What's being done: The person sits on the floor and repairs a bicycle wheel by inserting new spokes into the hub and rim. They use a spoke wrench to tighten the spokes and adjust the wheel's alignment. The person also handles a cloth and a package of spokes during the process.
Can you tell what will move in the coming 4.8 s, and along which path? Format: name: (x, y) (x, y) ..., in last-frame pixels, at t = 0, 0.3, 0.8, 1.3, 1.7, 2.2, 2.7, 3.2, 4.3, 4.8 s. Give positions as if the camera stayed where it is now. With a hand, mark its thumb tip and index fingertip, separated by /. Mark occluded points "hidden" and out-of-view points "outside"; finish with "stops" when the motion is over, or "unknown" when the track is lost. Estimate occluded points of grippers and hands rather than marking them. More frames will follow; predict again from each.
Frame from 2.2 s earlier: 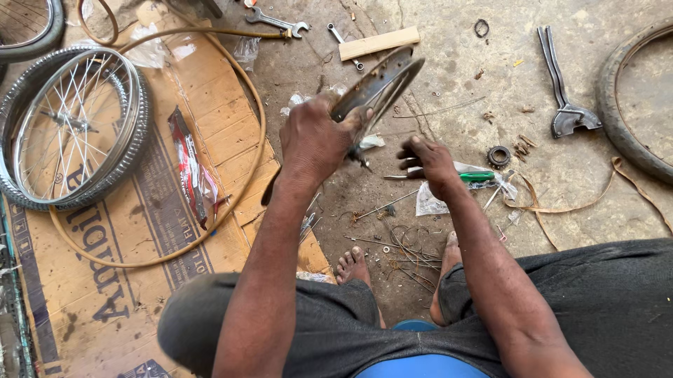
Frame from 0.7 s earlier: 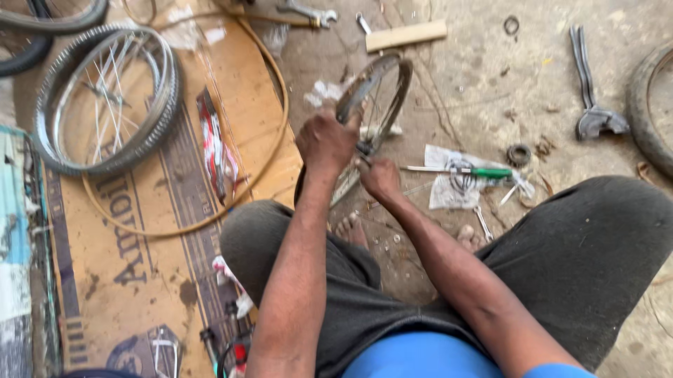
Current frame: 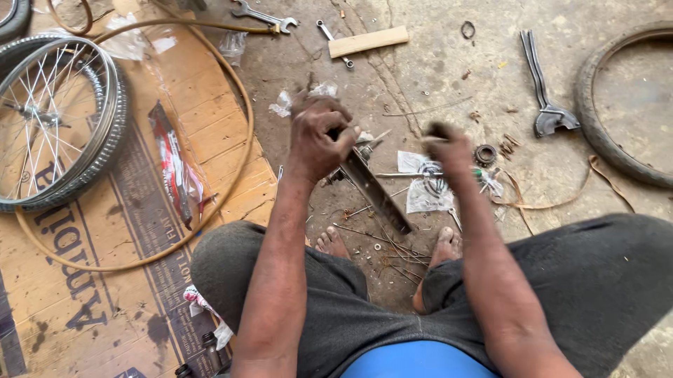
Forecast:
rusty spoked bicycle wheel: (355, 163) (358, 167) (344, 162) (367, 118) (403, 119) (398, 103) (408, 114) (400, 100) stops
white plastic spoke package: (366, 138) (366, 138) (366, 138) (366, 138) (366, 138) (342, 132) (326, 152) (352, 144) (352, 143) (363, 142)
left hand: (352, 129)/(346, 138) (353, 136)/(360, 116) (337, 125)/(306, 84) (359, 114)/(341, 89) (314, 129)/(309, 127) (327, 154)/(320, 137) (331, 164)/(328, 173) (350, 157)/(355, 152) (339, 139)/(352, 137) (369, 145)/(373, 143)
right hand: (427, 145)/(430, 126) (385, 155)/(382, 139) (483, 119)/(485, 106) (367, 183)/(371, 167) (401, 179)/(403, 177) (400, 178)/(406, 173) (397, 170)/(399, 163) (382, 198)/(388, 180) (415, 158)/(411, 158) (392, 183)/(388, 177)

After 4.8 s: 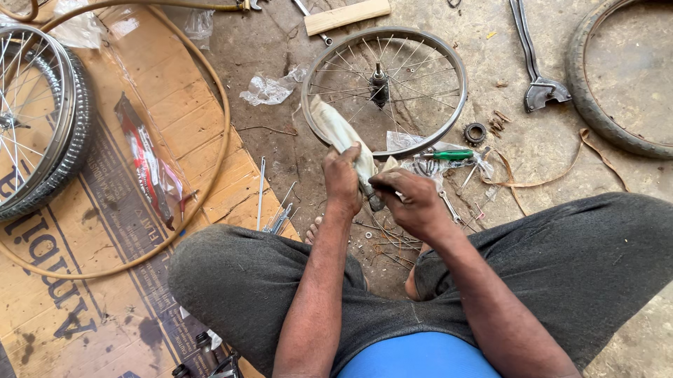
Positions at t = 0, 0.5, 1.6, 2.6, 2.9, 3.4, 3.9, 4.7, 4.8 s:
white plastic spoke package: (347, 147) (353, 164) (302, 163) (339, 174) (335, 175) (389, 182) (445, 173) (428, 163) (425, 162)
left hand: (354, 146)/(358, 141) (365, 168)/(365, 165) (305, 145)/(312, 148) (315, 145)/(334, 139) (291, 144)/(306, 138) (336, 170)/(357, 164) (413, 196)/(393, 172) (393, 181)/(400, 178) (396, 182)/(394, 165)
right hand: (380, 188)/(376, 182) (376, 219)/(369, 218) (386, 228)/(384, 231) (399, 176)/(369, 185) (406, 168)/(401, 166) (382, 185)/(394, 166) (440, 159)/(437, 153) (406, 186)/(413, 185) (405, 190)/(410, 187)

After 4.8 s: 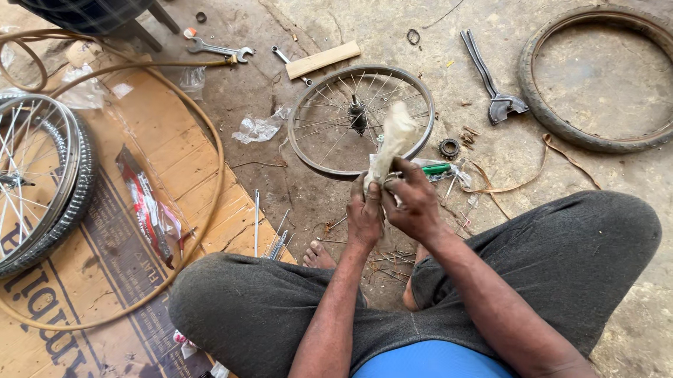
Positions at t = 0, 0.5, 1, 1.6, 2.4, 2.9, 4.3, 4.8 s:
white plastic spoke package: (387, 153) (393, 178) (402, 186) (400, 195) (384, 213) (391, 215) (375, 242) (375, 242)
bunch of new steel spokes: hidden (404, 149) (408, 157) (403, 164) (400, 174) (398, 179) (438, 161) (416, 141)
left hand: (371, 185)/(370, 174) (389, 191)/(381, 176) (399, 194)/(398, 187) (399, 194)/(403, 192) (372, 179)/(387, 181) (378, 186)/(389, 198) (360, 158)/(357, 156) (356, 131)/(349, 141)
right hand: (380, 190)/(384, 187) (417, 165)/(414, 166) (411, 164)/(414, 139) (413, 167)/(410, 153) (380, 180)/(378, 175) (405, 164)/(407, 152) (440, 144)/(430, 142) (409, 130)/(401, 130)

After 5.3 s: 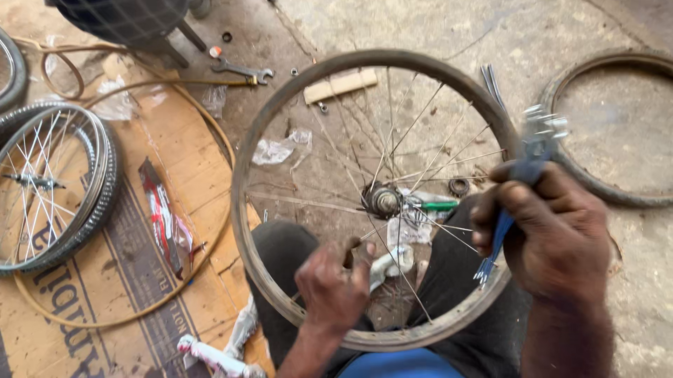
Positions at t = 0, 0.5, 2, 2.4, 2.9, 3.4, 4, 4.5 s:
rusty spoked bicycle wheel: (381, 200) (373, 228) (354, 244) stops
bunch of new steel spokes: (520, 189) (358, 281) (292, 284) (291, 282) (299, 281) (334, 315) (319, 292) (319, 292)
single steel spoke: hidden hidden (443, 291) (411, 284) (357, 267) hidden hidden hidden
single steel spoke: hidden hidden hidden hidden hidden hidden (432, 304) (440, 288)
left hand: (367, 249)/(355, 244) (340, 330)/(347, 274) (313, 312)/(330, 301) (313, 310)/(329, 299) (317, 310)/(335, 298) (348, 334)/(366, 315) (334, 318)/(352, 306) (335, 319)/(352, 306)
right hand: (516, 187)/(493, 180) (359, 293)/(350, 284) (441, 293)/(479, 275) (406, 283)/(423, 272) (347, 272)/(350, 252) (333, 326)/(333, 295) (473, 306)/(472, 293) (467, 294)/(484, 277)

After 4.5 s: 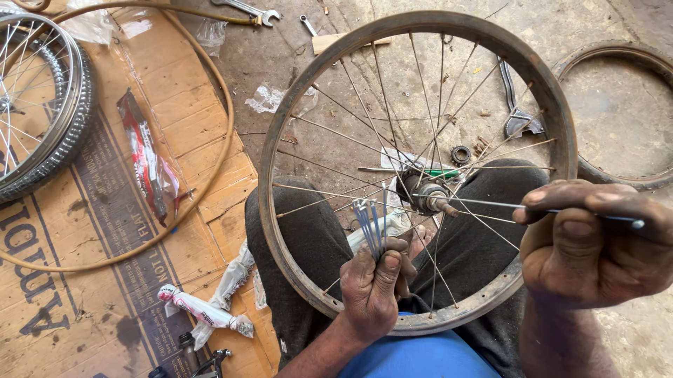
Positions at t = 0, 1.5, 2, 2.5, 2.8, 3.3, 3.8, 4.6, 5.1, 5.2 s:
bunch of new steel spokes: (373, 233) (438, 273) (388, 241) (387, 244) (396, 244) (467, 282) (466, 257) (387, 248) stops
single steel spoke: hidden hidden (541, 261) (541, 226) (469, 207) hidden hidden hidden hidden hidden
single steel spoke: hidden hidden hidden hidden hidden hidden (494, 271) (529, 239) (489, 202) (488, 195)
left hand: (393, 258)/(407, 247) (429, 288)/(439, 277) (403, 264)/(416, 260) (401, 265)/(414, 258) (407, 265)/(419, 259) (451, 298)/(450, 283) (447, 288)/(451, 281) (398, 270)/(416, 260) stops
right hand: (585, 213)/(603, 196) (483, 280)/(485, 248) (578, 261)/(577, 243) (570, 248)/(601, 227) (477, 216)/(486, 201) (465, 282)/(475, 258) (528, 264)/(536, 258) (587, 268)/(600, 240) (511, 213)/(529, 187) (506, 201)/(524, 179)

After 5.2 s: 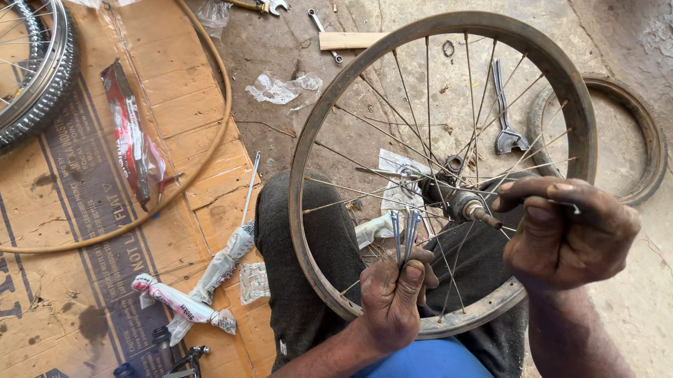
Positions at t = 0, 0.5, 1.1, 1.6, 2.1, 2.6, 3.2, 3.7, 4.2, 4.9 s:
rusty spoked bicycle wheel: (445, 187) (441, 185) (439, 190) (440, 186) (435, 182) (430, 177) (435, 176) (429, 184) (435, 196) (471, 212)
bunch of new steel spokes: (404, 244) (403, 250) (445, 207) (446, 198) (441, 198) (439, 197) (442, 193) (443, 167) (419, 187) (535, 166)
single steel spoke: (520, 200) (530, 202) (509, 178) (513, 162) (502, 175) (505, 182) hidden hidden hidden hidden
left hand: (415, 266)/(430, 257) (413, 264)/(421, 250) (405, 193)/(394, 191) (424, 207)/(399, 195) (409, 198)/(385, 194) (405, 196)/(391, 190) (422, 198)/(390, 188) (420, 180)/(395, 181) (396, 189)/(388, 179) (495, 189)/(479, 176)
right hand: (541, 206)/(557, 186) (548, 207)/(567, 196) (502, 179)/(500, 174) (509, 172)/(496, 165) (492, 175)/(492, 166) (491, 187)/(488, 171) (505, 186)/(498, 141) (523, 164)/(524, 154) (486, 217)/(491, 181) (553, 203)/(529, 170)

